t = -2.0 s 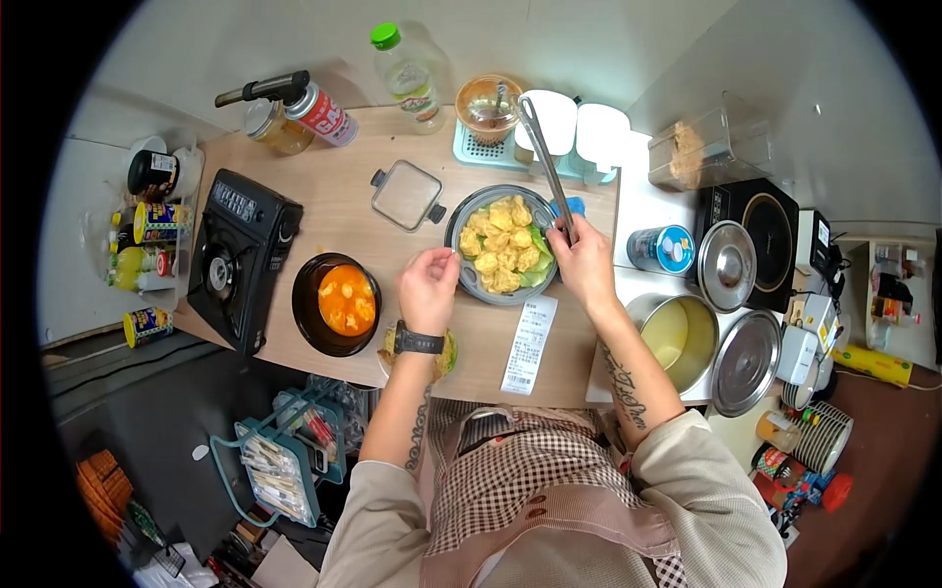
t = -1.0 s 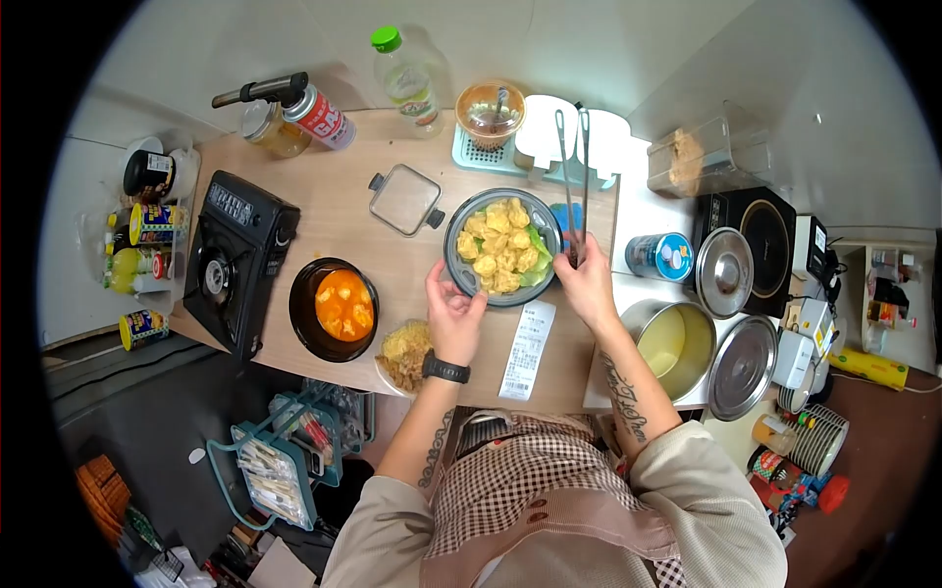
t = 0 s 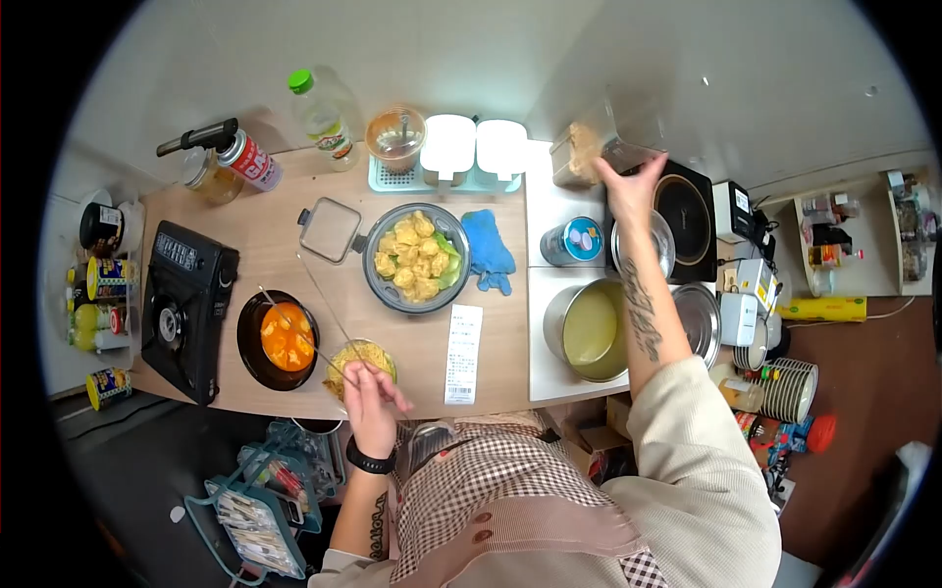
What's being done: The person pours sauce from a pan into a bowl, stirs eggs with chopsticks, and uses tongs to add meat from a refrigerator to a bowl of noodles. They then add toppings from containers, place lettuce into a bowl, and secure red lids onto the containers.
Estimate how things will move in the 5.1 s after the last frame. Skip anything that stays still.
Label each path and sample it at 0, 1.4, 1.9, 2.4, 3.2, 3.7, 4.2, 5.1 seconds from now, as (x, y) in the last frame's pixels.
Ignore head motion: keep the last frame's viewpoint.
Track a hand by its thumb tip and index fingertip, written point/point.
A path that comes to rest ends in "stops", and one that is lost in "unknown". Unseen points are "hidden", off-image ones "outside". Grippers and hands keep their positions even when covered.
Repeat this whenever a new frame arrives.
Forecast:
metal tongs: (327, 335) (285, 438) (286, 416) (307, 407) (298, 450) (292, 461) (291, 449) (303, 440)
clear container of brown flakes: (603, 144) (478, 317) (592, 204) (590, 138) stops
blue can: (573, 240) (573, 240) (573, 240) (573, 240) (421, 269) (425, 258) (427, 258) (535, 250)
left hand: (359, 367)/(377, 371) (303, 455)/(314, 456) (309, 436)/(320, 440) (332, 421)/(343, 426) (318, 467)/(330, 466) (309, 476)/(319, 475) (305, 466)/(315, 466) (324, 452)/(324, 456)
right hand: (595, 161)/(663, 156) (475, 332)/(488, 242) (625, 240)/(663, 145) (584, 213)/(627, 168) (440, 279)/(390, 243) (446, 279)/(396, 243) (433, 285)/(390, 237) (517, 272)/(542, 200)

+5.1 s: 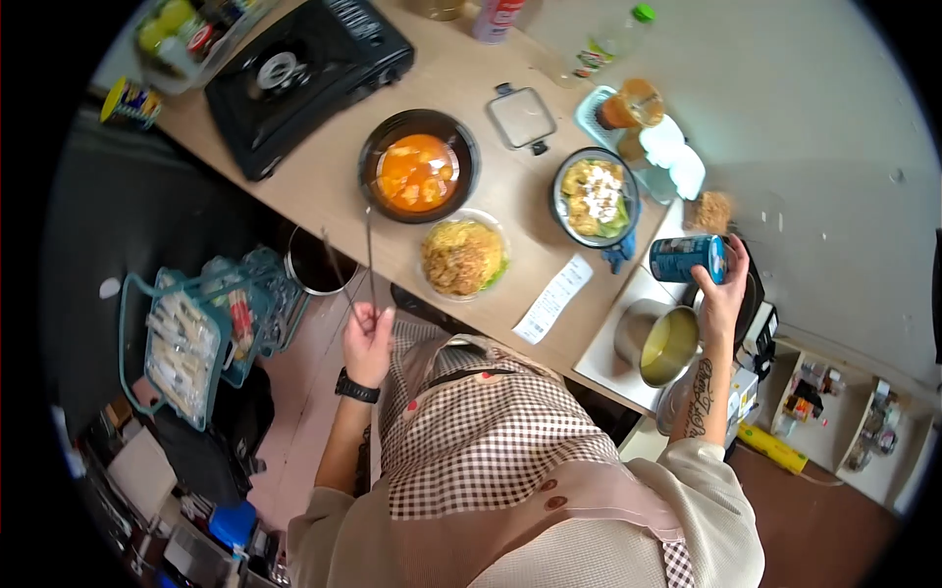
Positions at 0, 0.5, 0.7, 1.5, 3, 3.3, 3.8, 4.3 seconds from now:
metal tongs: (358, 287) (470, 235) (586, 326) (671, 347) stops
clear tray of noodles with flakes: (464, 256) (464, 256) (464, 256) (464, 256) (416, 167) stops
left hand: (387, 311)/(379, 317) (509, 302)/(502, 299) (640, 318)/(642, 308) (403, 276)/(401, 271) (368, 182)/(365, 178) (369, 180)/(364, 176) (365, 182)/(352, 171) (394, 206)/(363, 180)
right hand: (692, 267)/(728, 236) (677, 285)/(711, 264) (616, 349)/(618, 316) (614, 352)/(614, 345) (473, 168)/(479, 172) (474, 165)/(477, 169) (472, 161)/(474, 155) (457, 187)/(469, 182)

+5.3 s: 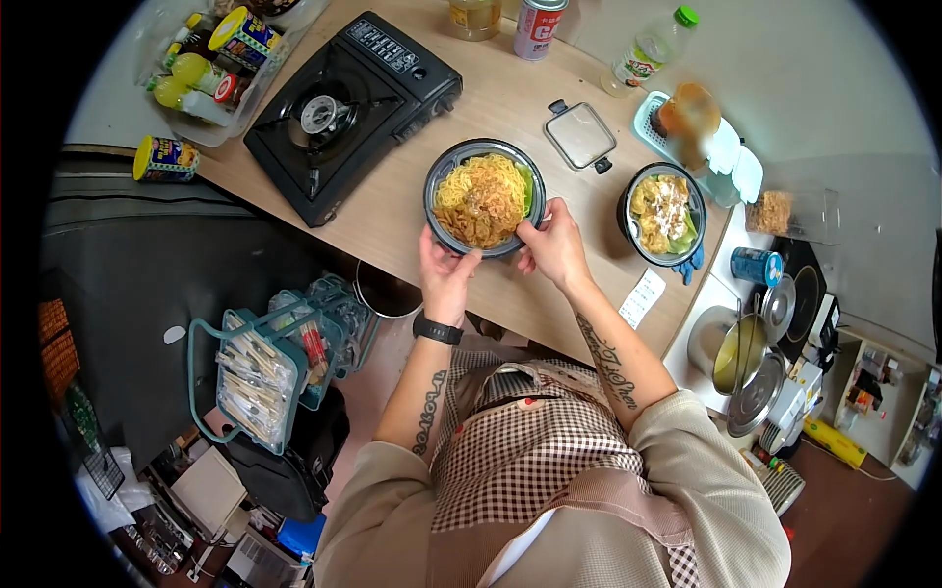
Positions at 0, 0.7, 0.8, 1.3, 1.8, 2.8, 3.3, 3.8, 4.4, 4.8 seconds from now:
round red lid: hidden hidden hidden (657, 572) (635, 558) (604, 439) (598, 361) (621, 350) (701, 267) (676, 211)
round red lid: hidden hidden hidden hidden hidden hidden hidden hidden (596, 310) (615, 287)
left hand: (473, 248)/(436, 220) (458, 278)/(448, 247) (514, 317)/(516, 288) (578, 478)/(595, 458) (631, 523)/(641, 510) (572, 427)/(592, 413) (564, 353)/(585, 348) (576, 340)/(594, 334) (562, 270)/(569, 277) (633, 221)/(616, 228)
right hand: (523, 223)/(538, 220) (597, 413)/(584, 398) (608, 442)/(600, 422) (640, 558)/(634, 558) (622, 553)/(619, 553) (643, 432)/(653, 417) (622, 357)/(639, 335) (637, 342)/(657, 319) (732, 272)/(730, 247) (707, 205)/(707, 196)

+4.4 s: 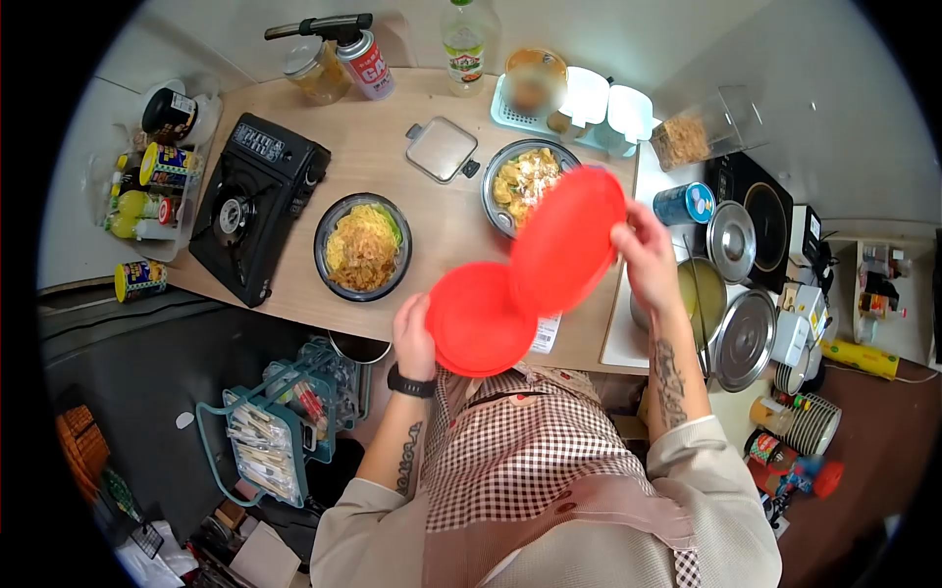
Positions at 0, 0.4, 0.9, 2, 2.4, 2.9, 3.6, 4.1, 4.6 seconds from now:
round red lid: (568, 240) (543, 188) (537, 191) (532, 207) (521, 203) (527, 210) (523, 209) stops
round red lid: (480, 319) (501, 289) (498, 284) (488, 289) (497, 300) (521, 313) (537, 321) (510, 317) (456, 359)
left hand: (429, 293)/(444, 296) (493, 219)/(488, 230) (489, 213)/(483, 226) (478, 214)/(475, 227) (482, 235)/(479, 244) (500, 257)/(500, 261) (515, 264)/(516, 266) (473, 249)/(479, 258) (407, 310)/(409, 310)
right hand: (606, 231)/(602, 204) (577, 168)/(581, 158) (577, 166)/(581, 159) (496, 162)/(501, 164) (559, 170)/(561, 176) (575, 222)/(572, 224) (551, 249)/(564, 230) (763, 302)/(759, 296) (777, 307)/(777, 307)

